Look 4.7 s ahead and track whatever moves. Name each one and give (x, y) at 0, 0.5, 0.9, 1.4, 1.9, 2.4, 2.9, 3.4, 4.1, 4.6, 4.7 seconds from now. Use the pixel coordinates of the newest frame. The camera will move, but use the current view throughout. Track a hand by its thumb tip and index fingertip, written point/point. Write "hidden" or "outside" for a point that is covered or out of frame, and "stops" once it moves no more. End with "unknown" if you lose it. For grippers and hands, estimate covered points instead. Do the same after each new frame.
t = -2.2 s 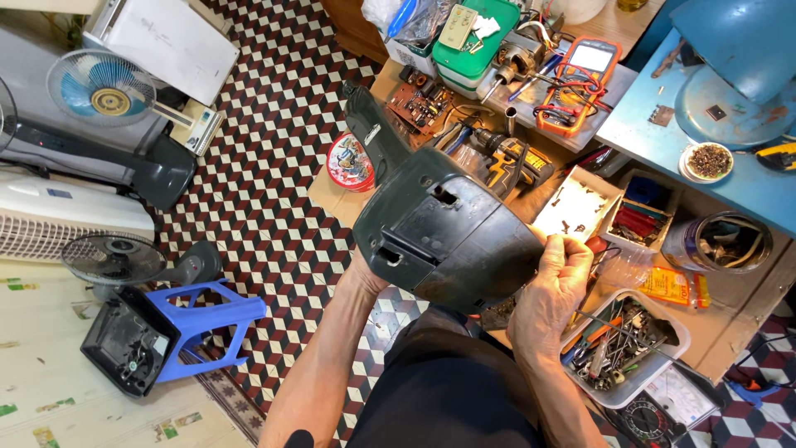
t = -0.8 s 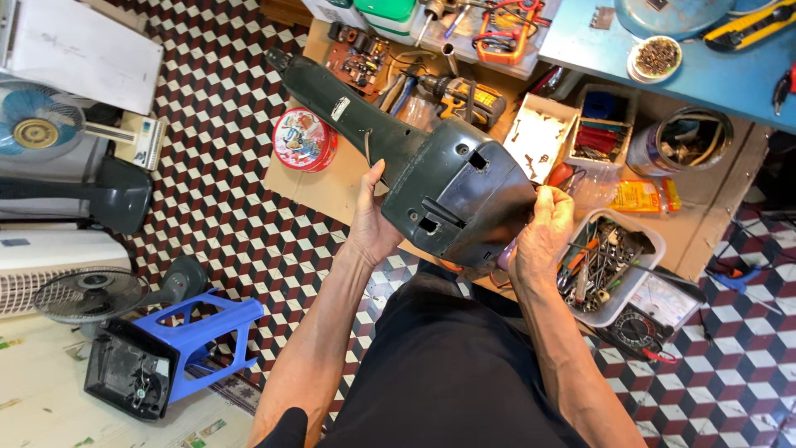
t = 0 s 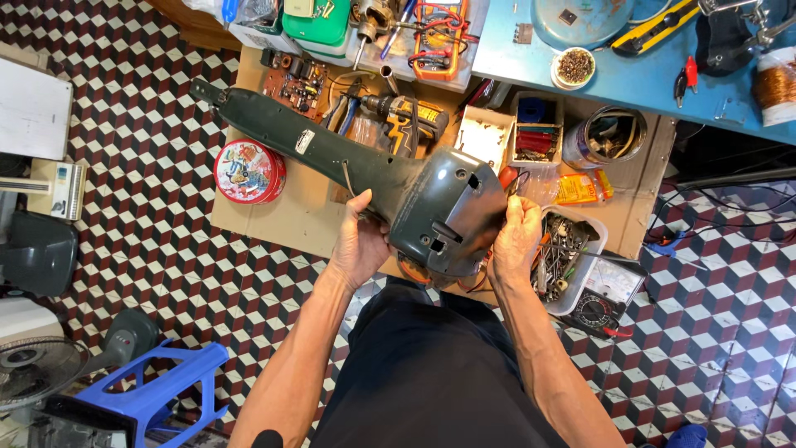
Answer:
dark green fan stand column: (354, 164) (356, 159) (353, 154) (346, 152) (349, 154) (340, 157) (348, 161) (350, 166) (354, 161) (341, 167) (335, 170)
left hand: (365, 191)/(397, 202) (366, 182)/(388, 208) (376, 178)/(393, 205) (376, 179)/(395, 206) (377, 181)/(396, 206) (370, 179)/(399, 204) (370, 184)/(384, 210) (358, 188)/(396, 198) (374, 184)/(394, 209) (373, 191)/(405, 205) (366, 192)/(396, 207)
right hand: (515, 200)/(511, 200) (543, 194)/(537, 193) (501, 149)/(501, 131) (478, 154)/(478, 137) (475, 155)/(476, 141) (484, 169)/(458, 141) (503, 162)/(499, 132) (510, 213)/(518, 199) (519, 179)/(524, 157) (408, 249)/(438, 147) (386, 231)/(407, 149)

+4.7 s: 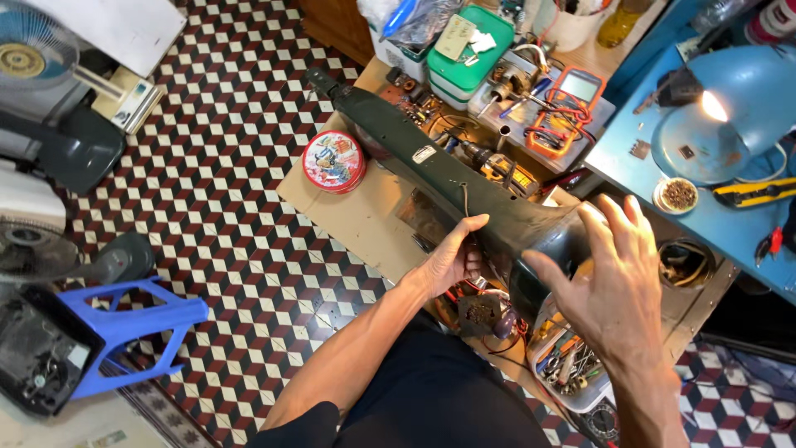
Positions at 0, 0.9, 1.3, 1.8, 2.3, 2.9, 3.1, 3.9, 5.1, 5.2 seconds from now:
dark green fan stand column: (458, 187) (434, 177) (435, 177) (412, 159) (373, 169) (364, 235) (342, 195) (381, 152) (297, 180) (295, 180)
left hand: (480, 217)/(495, 241) (388, 227)/(396, 225) (376, 191)/(387, 197) (350, 136)/(398, 148) (264, 116)/(331, 78) (200, 174)/(231, 103) (269, 159)/(238, 75) (353, 125)/(296, 3) (177, 83)/(236, 55) (173, 86)/(230, 62)
right hand: (522, 260)/(579, 200) (419, 205)/(440, 150) (419, 200)/(442, 149) (395, 188)/(416, 124) (358, 200)/(382, 103) (534, 271)/(511, 249) (472, 245)/(456, 239) (365, 236)/(348, 236) (375, 274)/(375, 270) (374, 275)/(379, 273)

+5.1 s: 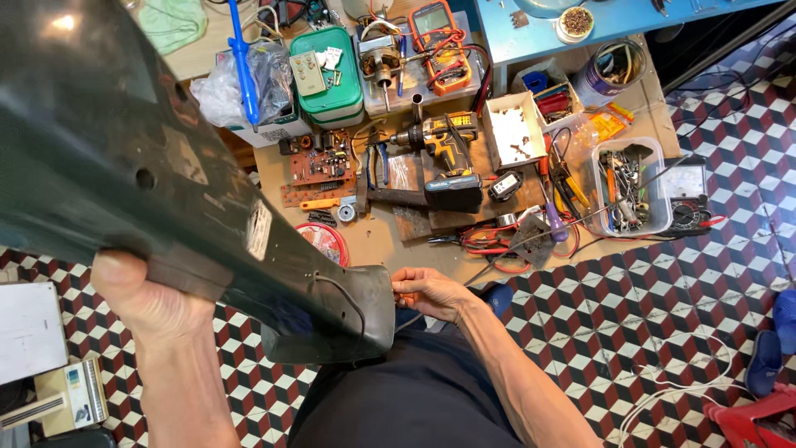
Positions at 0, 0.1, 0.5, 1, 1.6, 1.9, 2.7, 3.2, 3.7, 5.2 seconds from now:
dark green fan stand column: (280, 268) (277, 269) (263, 285) (244, 280) (241, 270) (242, 263) (246, 261) (248, 256) (251, 257) (326, 268)
left hand: (127, 261)/(149, 198) (121, 270)/(146, 211) (62, 292)/(98, 211) (41, 278)/(68, 206) (51, 271)/(99, 197) (74, 258)/(123, 195) (100, 245)/(168, 196) (106, 230)/(173, 185) (116, 237)/(184, 193) (251, 258)/(272, 251)
right hand: (395, 286)/(391, 285) (396, 288)/(396, 283) (400, 290)/(401, 284) (403, 290)/(401, 287) (413, 295)/(407, 289) (410, 297)/(406, 288) (421, 305)/(407, 292) (425, 305)/(408, 299) (412, 313)/(408, 302) (458, 287)/(476, 266)

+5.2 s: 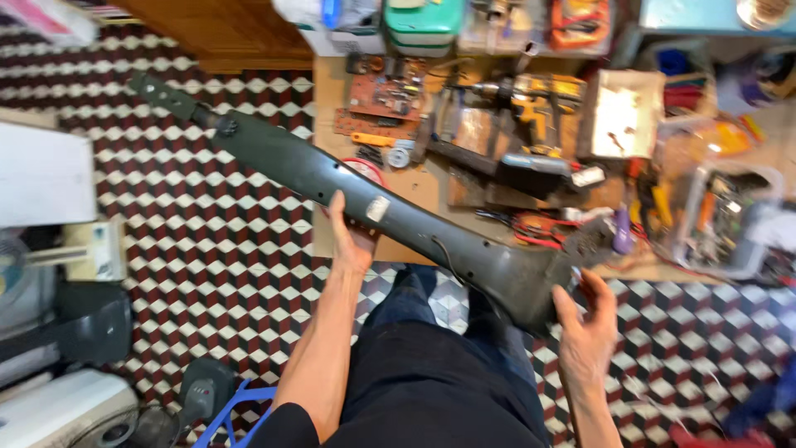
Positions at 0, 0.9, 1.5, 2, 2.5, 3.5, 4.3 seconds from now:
dark green fan stand column: (410, 229) (467, 225) (482, 219) (474, 216) (461, 208) (443, 221) (544, 199)
left hand: (334, 198)/(351, 191) (583, 283)/(561, 250) (612, 271)/(620, 225) (616, 233)/(610, 222) (601, 222)/(587, 213) (387, 187)/(392, 179) unknown
right hand: (555, 291)/(580, 273) (601, 258)/(609, 236) (607, 238)/(607, 223) (608, 232)/(607, 223) (592, 247)/(614, 222) (596, 273)/(621, 240) (635, 189)/(573, 207)

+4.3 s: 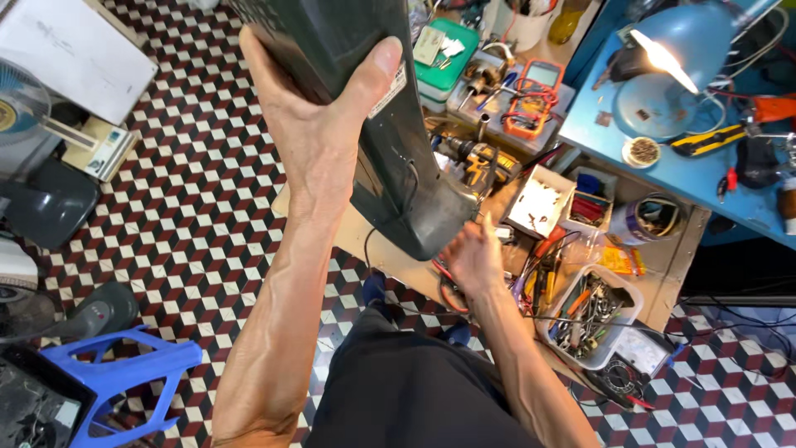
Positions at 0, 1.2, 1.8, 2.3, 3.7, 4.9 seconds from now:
dark green fan stand column: (392, 137) (374, 136) (316, 159) (327, 155) (328, 197) (308, 256)
left hand: (385, 60)/(304, 12) (306, 30)/outside (204, 80)/(205, 74) (224, 120)/(233, 116) (221, 197)/(257, 185) (215, 284)/(235, 272)
right hand: (497, 218)/(454, 214) (523, 220)/(476, 198) (470, 236)/(477, 200) (459, 225)/(478, 193) (467, 242)/(463, 231) (442, 251)/(439, 247)

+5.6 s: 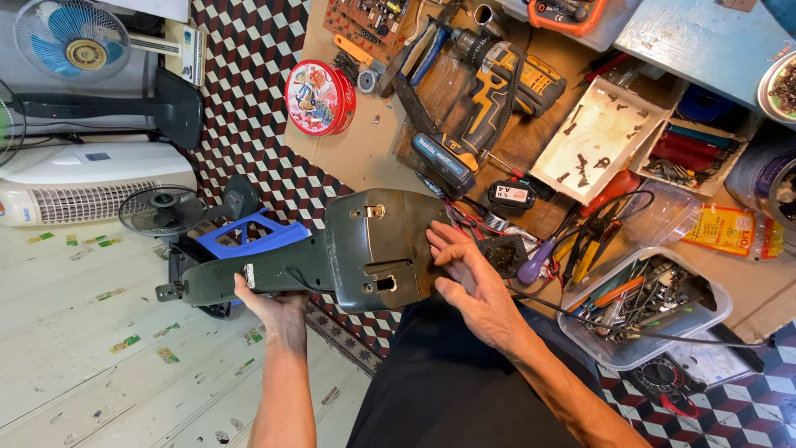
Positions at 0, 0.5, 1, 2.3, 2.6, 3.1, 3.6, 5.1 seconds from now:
dark green fan stand column: (284, 270) (289, 272) (293, 268) (299, 267) (305, 264) (309, 253) (319, 247) (366, 226)
left hand: (235, 282)/(262, 255) (238, 283)/(263, 255) (244, 280)/(271, 250) (245, 276)/(274, 251) (243, 270)/(269, 245) (245, 255)/(265, 231) (251, 244)/(273, 220) (301, 196)/(325, 182)
right hand: (439, 283)/(436, 265) (467, 289)/(461, 255) (467, 297)/(462, 264) (480, 296)/(477, 265) (492, 276)/(493, 248) (499, 283)/(497, 252) (455, 313)/(495, 242) (509, 326)/(546, 272)

